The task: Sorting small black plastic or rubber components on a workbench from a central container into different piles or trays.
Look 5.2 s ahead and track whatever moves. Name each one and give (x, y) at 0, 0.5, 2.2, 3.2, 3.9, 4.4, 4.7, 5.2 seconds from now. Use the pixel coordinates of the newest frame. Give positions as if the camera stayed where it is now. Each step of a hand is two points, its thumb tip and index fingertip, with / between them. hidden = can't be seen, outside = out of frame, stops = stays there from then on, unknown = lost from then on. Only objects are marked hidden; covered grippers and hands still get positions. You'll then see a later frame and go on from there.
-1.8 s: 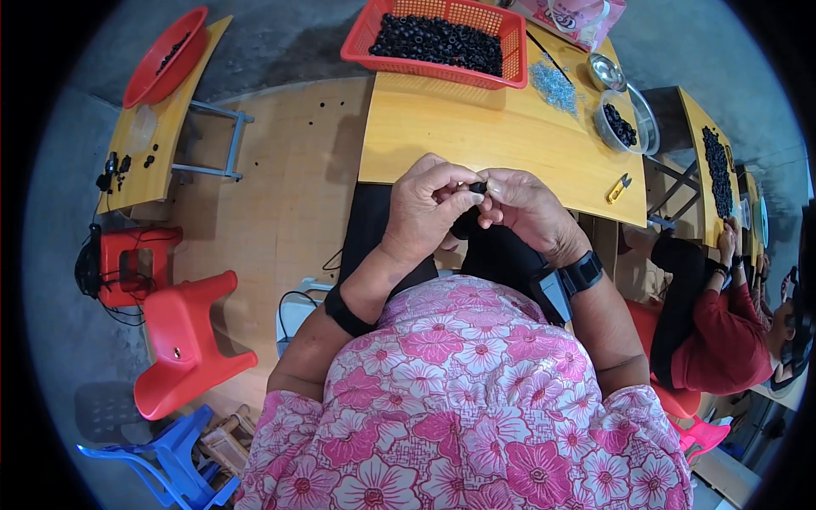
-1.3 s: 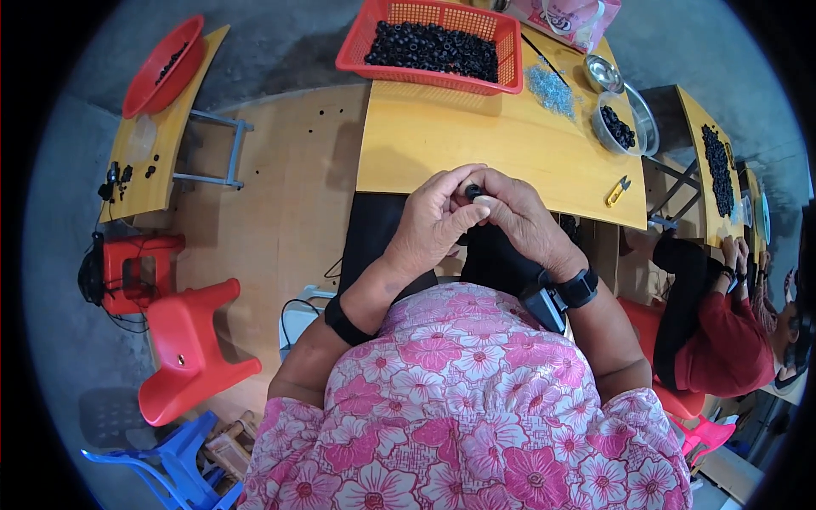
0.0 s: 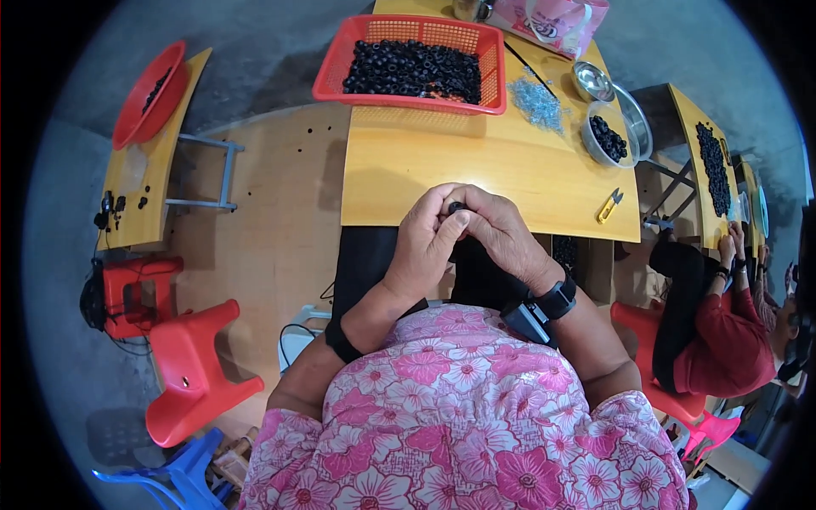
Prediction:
small black plastic component: (456, 208) (623, 139) hidden hidden hidden hidden hidden hidden
small black plastic component: hidden hidden hidden (427, 187) (435, 194) (436, 192) (437, 190) (433, 171)
left hand: (465, 217)/(462, 193) (454, 214)/(447, 171) (439, 212)/(444, 191) (431, 192)/(430, 183) (438, 201)/(437, 191) (437, 201)/(436, 189) (440, 198)/(438, 187) (434, 180)/(434, 167)
right hand: (459, 212)/(450, 211) (616, 138)/(623, 132) (418, 93)/(417, 85) (466, 153)/(467, 150) (430, 109)/(420, 107) (430, 109)/(424, 107) (431, 106)/(426, 105) (463, 117)/(457, 113)

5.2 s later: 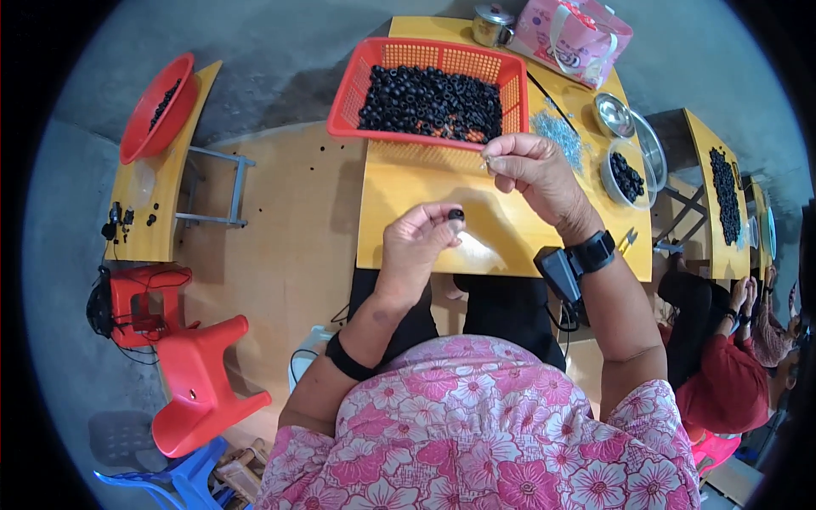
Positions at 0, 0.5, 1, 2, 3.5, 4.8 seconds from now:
small black plastic component: (455, 214) (472, 237) (463, 234) (461, 241) (474, 279) (468, 275)
tiny clear insert: (487, 161) (478, 232) (471, 233) hidden hidden hidden
left hand: (456, 225)/(456, 210) (470, 249)/(470, 231) (462, 245)/(463, 228) (460, 252)/(462, 240) (473, 293)/(476, 271) (466, 288)/(468, 268)
right hand: (490, 162)/(484, 156) (485, 234)/(480, 225) (476, 239)/(473, 227) (473, 140)/(462, 137) (507, 268)/(492, 244) (500, 274)/(488, 257)

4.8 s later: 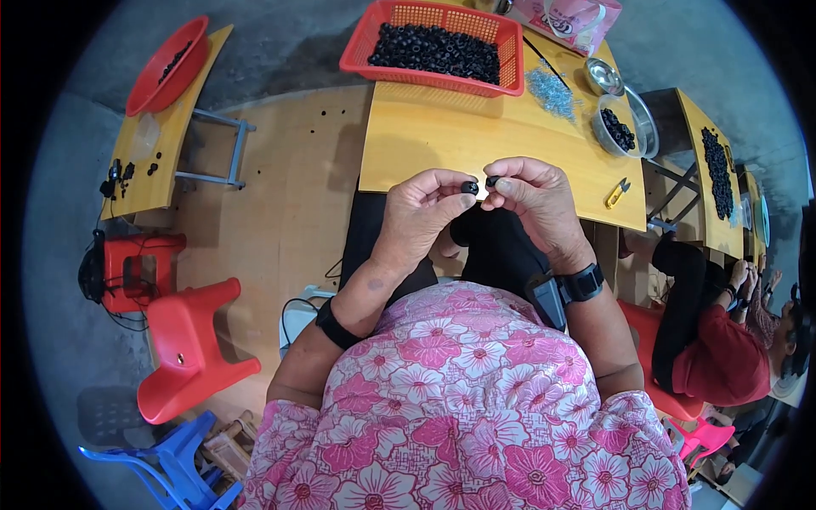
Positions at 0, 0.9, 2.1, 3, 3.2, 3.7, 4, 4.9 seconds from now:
small black plastic ring: (492, 182) (481, 189) (478, 191) (475, 194) (475, 193) hidden hidden hidden
left hand: (467, 199)/(469, 182) (471, 207)/(470, 188) (470, 201)/(470, 192) (467, 207)/(467, 195) (468, 203)/(468, 194) (469, 206)/(470, 190) (469, 203)/(470, 187) (487, 213)/(478, 175)
right hand: (500, 182)/(488, 170) (488, 190)/(480, 182) (486, 190)/(476, 186) (482, 191)/(472, 185) (482, 190)/(472, 184) (485, 188)/(474, 201) (484, 187)/(473, 205) (476, 208)/(468, 193)

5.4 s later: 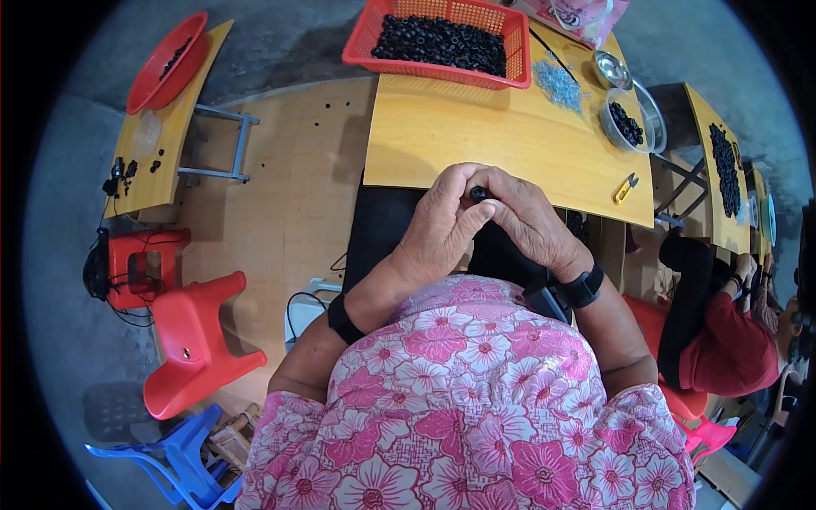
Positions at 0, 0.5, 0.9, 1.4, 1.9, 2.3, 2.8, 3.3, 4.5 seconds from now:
small black plastic component: (478, 194) (476, 189) (478, 194) (506, 163) (639, 128) hidden hidden hidden hidden
left hand: (495, 207)/(485, 179) (488, 199)/(478, 178) (489, 204)/(482, 181) (476, 182)/(477, 154) (471, 194)/(477, 169) (466, 177)/(473, 160) (463, 181)/(470, 163) (464, 178)/(469, 161) (456, 169)/(463, 152)
right hand: (483, 205)/(472, 187) (482, 194)/(470, 191) (482, 199)/(471, 190) (518, 160)/(494, 168) (636, 128)/(648, 130) (518, 68)/(512, 58) (457, 76)/(448, 70) (463, 69)/(450, 67) (470, 93)/(458, 90)

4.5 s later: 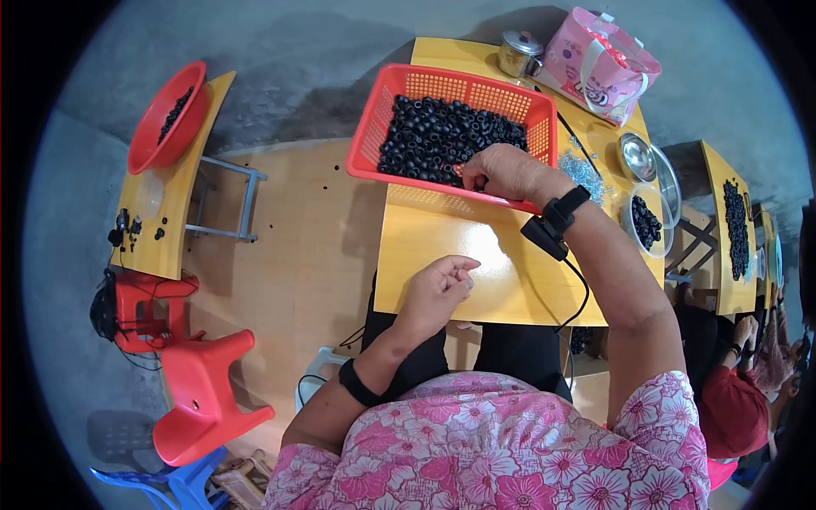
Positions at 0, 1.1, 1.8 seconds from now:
small black plastic component: hidden (482, 176) (485, 258)
left hand: (468, 287)/(476, 267) (465, 280)/(472, 262) (486, 271)/(484, 244)
right hand: (486, 191)/(473, 188) (490, 186)/(485, 176) (499, 253)/(485, 233)

